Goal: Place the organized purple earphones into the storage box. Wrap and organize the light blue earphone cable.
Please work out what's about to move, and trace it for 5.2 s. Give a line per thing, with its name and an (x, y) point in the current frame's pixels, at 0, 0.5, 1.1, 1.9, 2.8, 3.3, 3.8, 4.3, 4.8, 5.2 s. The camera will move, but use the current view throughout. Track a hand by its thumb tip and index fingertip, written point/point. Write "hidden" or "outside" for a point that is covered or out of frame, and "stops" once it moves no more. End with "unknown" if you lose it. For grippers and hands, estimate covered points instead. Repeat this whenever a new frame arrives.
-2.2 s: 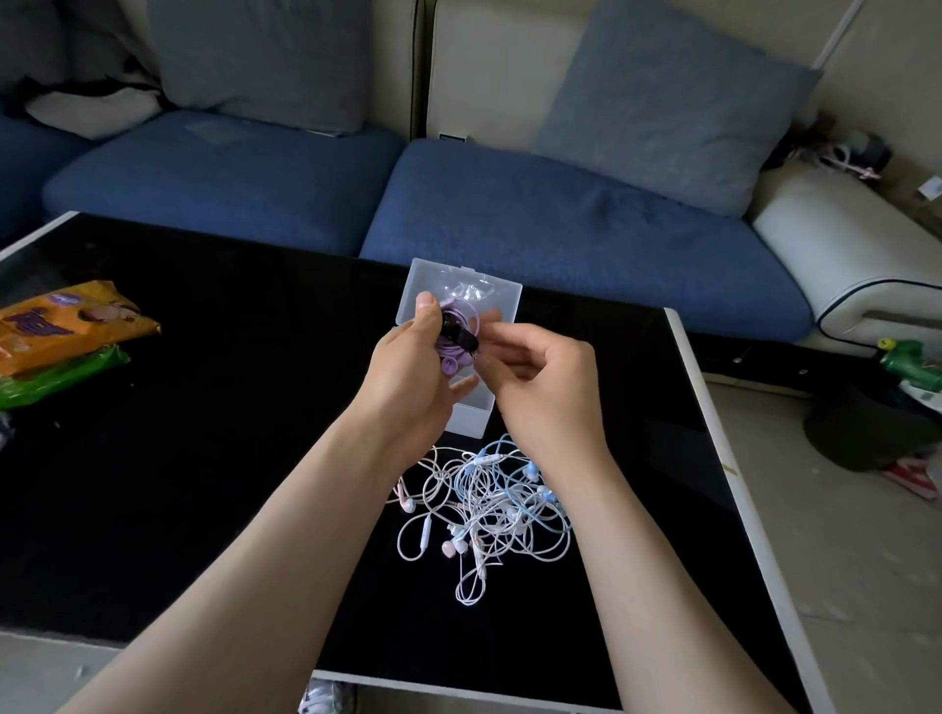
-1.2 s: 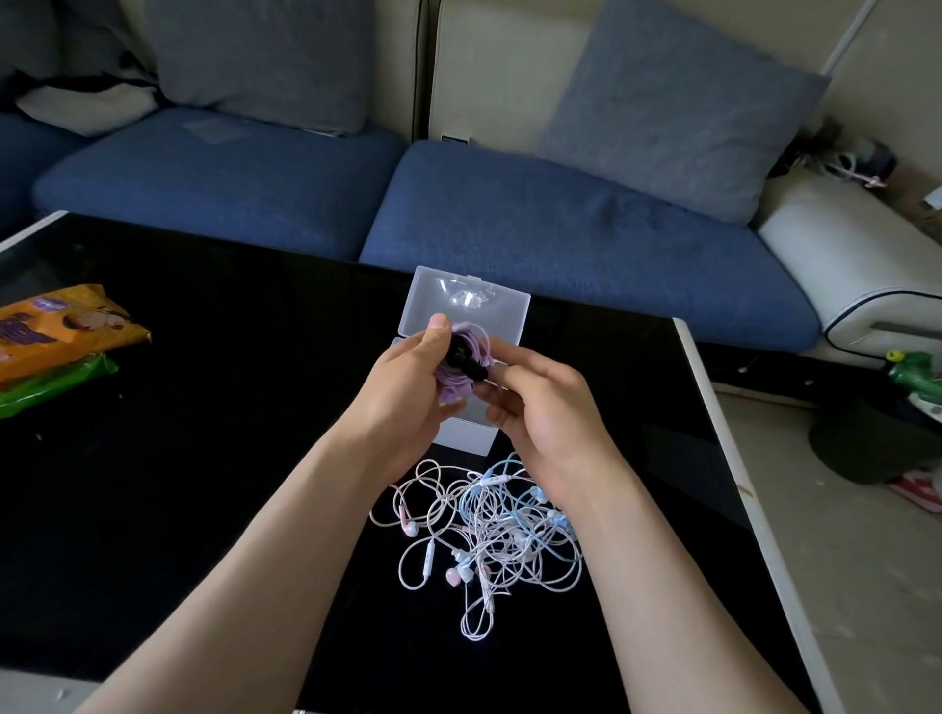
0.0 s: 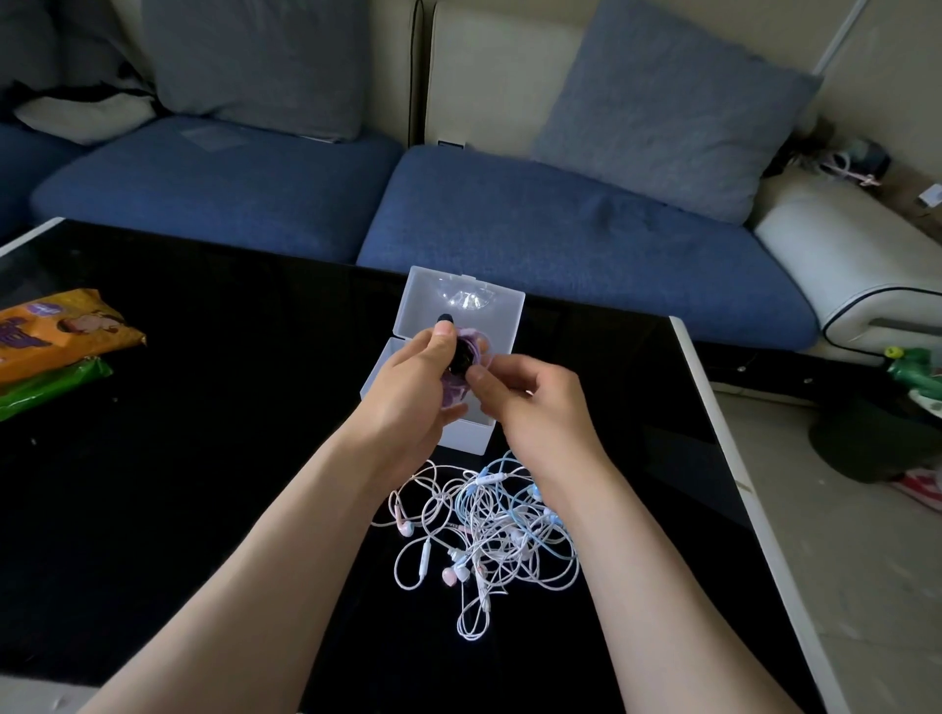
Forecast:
coiled purple earphones with black clip: (462, 361) (454, 349) (458, 366) (419, 385) stops
tangle of light blue, white and pink earphones: (486, 534) (486, 534) (486, 534) (486, 534) (486, 534) (509, 557) (522, 529) (526, 550) (514, 516) (491, 530)
left hand: (446, 325)/(484, 350) (432, 330)/(472, 336) (397, 407)/(402, 392) (393, 414)/(399, 406) (474, 458)/(475, 460) (467, 520)/(480, 500) (470, 500)/(455, 461) (542, 476)/(518, 525) (511, 415)/(516, 433) (488, 402)/(501, 421)
right hand: (472, 367)/(464, 364) (456, 369)/(453, 349) (468, 375)/(464, 361) (422, 387)/(433, 397) (528, 442)/(521, 412) (579, 542)/(556, 523) (613, 471)/(595, 491) (598, 429)/(569, 435) (629, 434)/(642, 425) (492, 658)/(540, 571)

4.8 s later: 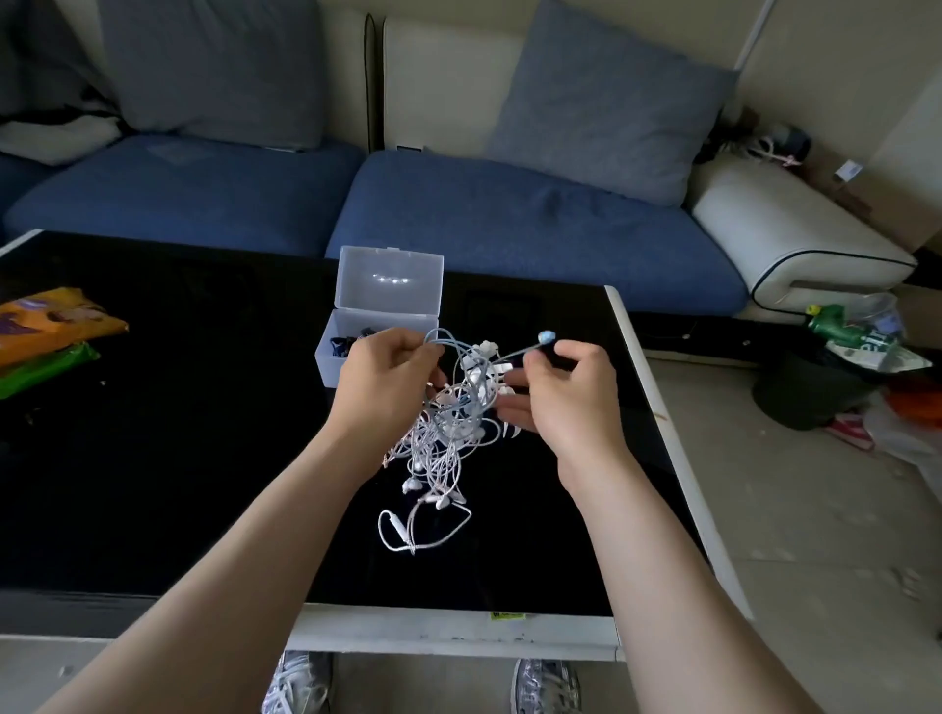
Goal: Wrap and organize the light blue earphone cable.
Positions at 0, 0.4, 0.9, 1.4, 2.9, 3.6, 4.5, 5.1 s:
tangle of light blue, white and pink earphones: (446, 430) (428, 442) (432, 435) (400, 442) (402, 471) (402, 489) (446, 419) (436, 462)
left hand: (434, 343)/(440, 358) (414, 334)/(426, 349) (393, 340)/(406, 355) (350, 327)/(347, 332) (394, 404)/(413, 398) (424, 429)/(429, 418) (466, 436)/(420, 365) (445, 407)/(446, 395)
right hand: (532, 355)/(545, 350) (425, 525)/(473, 477) (482, 516)/(482, 498) (517, 431)/(520, 441) (577, 388)/(562, 372) (437, 434)/(437, 425) (500, 334)/(489, 348) (493, 357)/(484, 368)

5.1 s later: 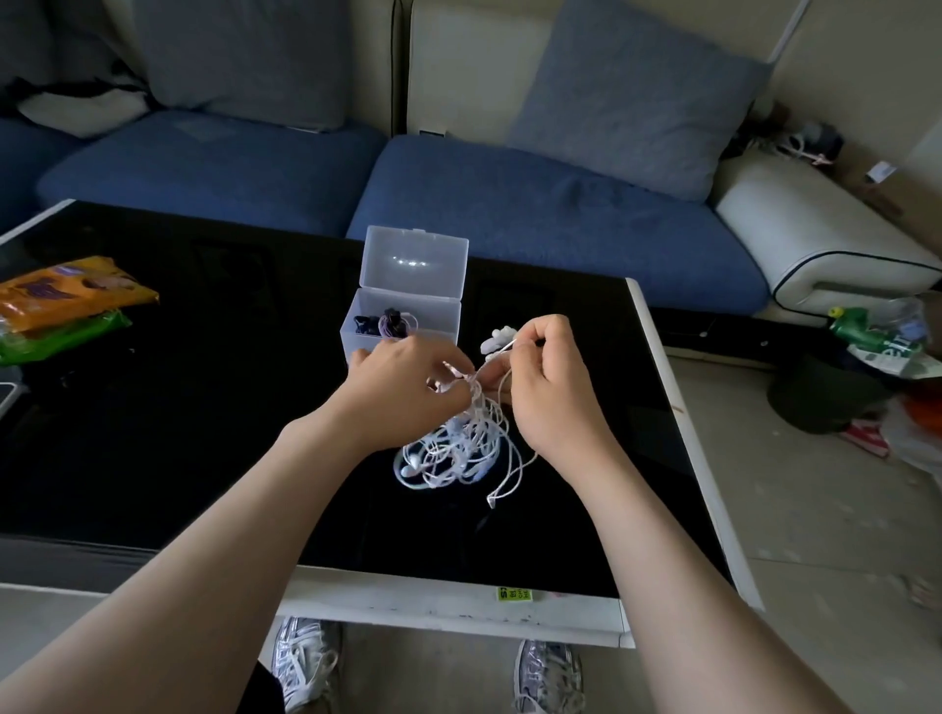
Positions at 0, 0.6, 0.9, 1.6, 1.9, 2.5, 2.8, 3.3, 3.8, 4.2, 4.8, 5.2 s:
tangle of light blue, white and pink earphones: (461, 437) (494, 427) (489, 446) (471, 415) (475, 419) (457, 431) (445, 430) (436, 432) (435, 427) (436, 407) (433, 414) (439, 426)
left hand: (471, 384)/(472, 373) (461, 388)/(460, 366) (488, 421)/(472, 402) (448, 407)/(457, 377) (430, 389)/(439, 398) (444, 367)/(440, 391) (441, 354)/(434, 391) (429, 367)/(423, 389) (415, 359)/(419, 388) (396, 374)/(405, 391) (385, 388)/(399, 333) (456, 364)/(464, 363)
right hand: (521, 337)/(512, 347) (546, 343)/(527, 360) (540, 344)/(522, 359) (536, 332)/(522, 343) (577, 330)/(559, 336) (524, 351)/(516, 350) (481, 398)/(508, 356) (512, 394)/(499, 387) (465, 460)/(462, 466) (485, 410)/(471, 372) (486, 368)/(472, 373) (482, 379)/(474, 375)

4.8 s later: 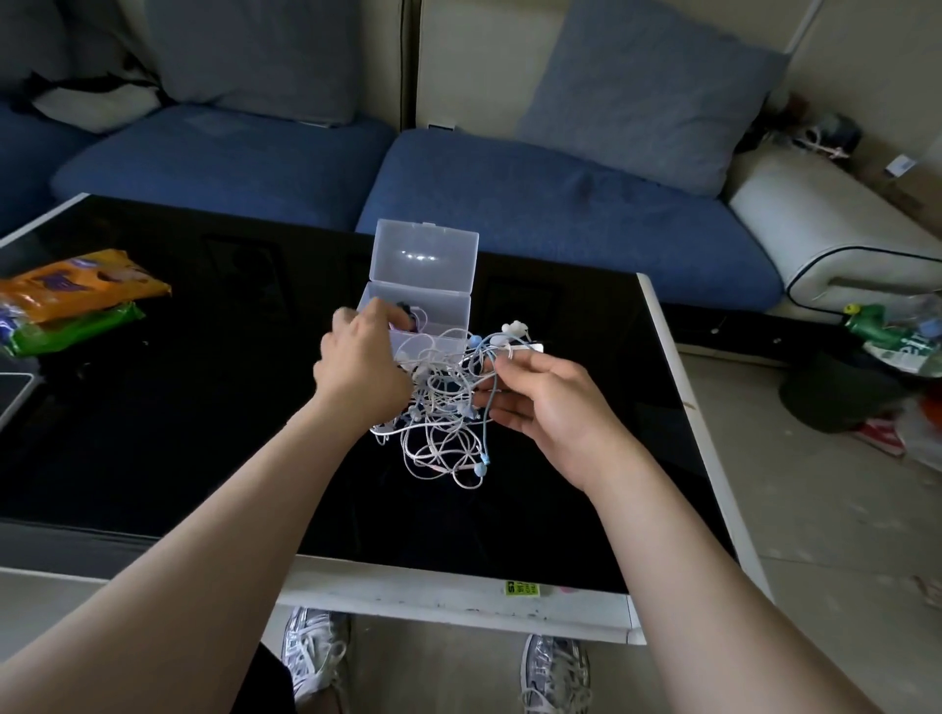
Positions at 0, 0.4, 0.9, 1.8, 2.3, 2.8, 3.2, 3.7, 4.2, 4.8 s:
tangle of light blue, white and pink earphones: (443, 408) (449, 419) (448, 415) (443, 418) (442, 419) (452, 423) (439, 430) (445, 439) stops
left hand: (396, 381)/(410, 326) (467, 357)/(475, 356) (445, 316)/(450, 333) (443, 351)/(469, 347) (434, 344)/(464, 347) (430, 382)/(447, 379) (428, 354)/(419, 376) (441, 379)/(443, 382) (418, 429)/(431, 409) (428, 407)/(447, 421)
right hand: (497, 362)/(483, 366) (492, 372)/(485, 369) (482, 383)/(498, 366) (499, 374)/(498, 362) (541, 330)/(530, 325) (598, 301)/(580, 293) (590, 419)/(587, 412) (498, 446)/(486, 427) (481, 462)/(466, 472) (461, 410)/(465, 444)

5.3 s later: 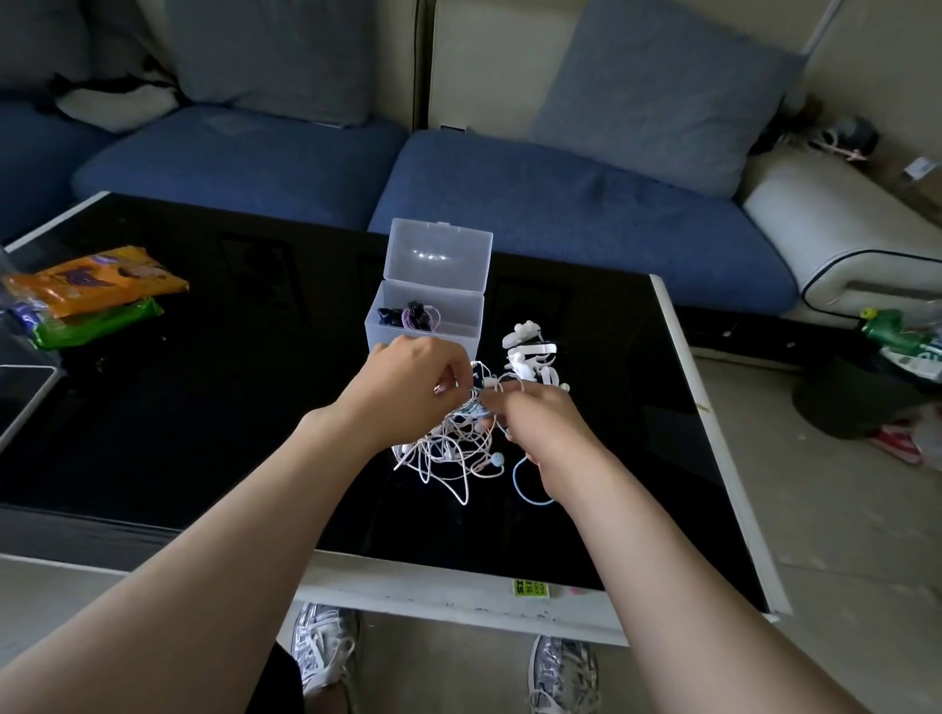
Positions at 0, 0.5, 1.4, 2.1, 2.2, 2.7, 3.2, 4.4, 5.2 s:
tangle of light blue, white and pink earphones: (458, 436) (452, 432) (447, 442) (467, 427) (468, 427) (478, 428) (475, 424) (457, 428) (436, 428)
left hand: (463, 385)/(467, 383) (460, 305)/(464, 307) (418, 391)/(434, 351) (393, 379)/(423, 360) (396, 376)/(412, 370) (514, 380)/(510, 387) (511, 396)/(477, 395) (424, 408)/(460, 373) (384, 396)/(407, 370)
right hand: (487, 399)/(481, 411) (517, 399)/(526, 350) (530, 397)/(554, 394) (609, 323)/(587, 338) (613, 328)/(593, 343) (587, 333)/(564, 348) (525, 376)/(536, 353) (514, 404)/(507, 422) (467, 414)/(467, 422)

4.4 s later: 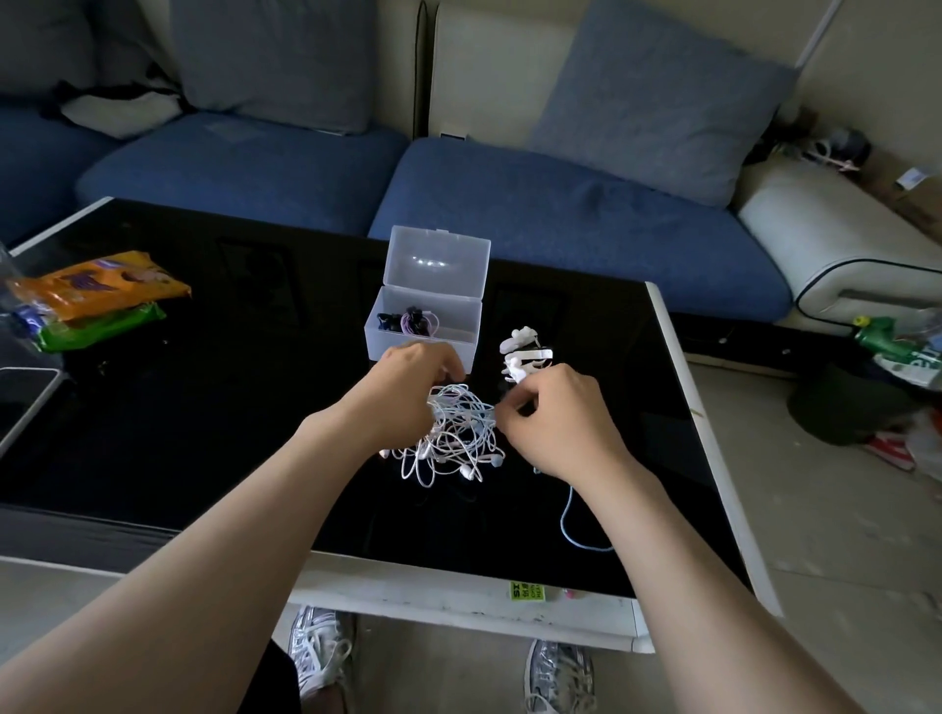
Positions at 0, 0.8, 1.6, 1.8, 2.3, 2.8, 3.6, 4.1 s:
tangle of light blue, white and pink earphones: (455, 431) (434, 432) (418, 440) (431, 437) (438, 427) (462, 378) (511, 405) (508, 409)
left hand: (423, 411)/(458, 377) (383, 400)/(406, 374) (396, 403)/(403, 415) (426, 403)/(410, 418) (414, 400)/(412, 406) (431, 333)/(437, 340) (484, 409)/(457, 426) (491, 325)/(492, 360)
right hand: (510, 408)/(504, 426) (464, 417)/(464, 426) (448, 432)/(429, 443) (468, 453)/(436, 443) (431, 425)/(454, 444) (493, 367)/(494, 385) (570, 372)/(565, 401) (544, 381)/(552, 413)

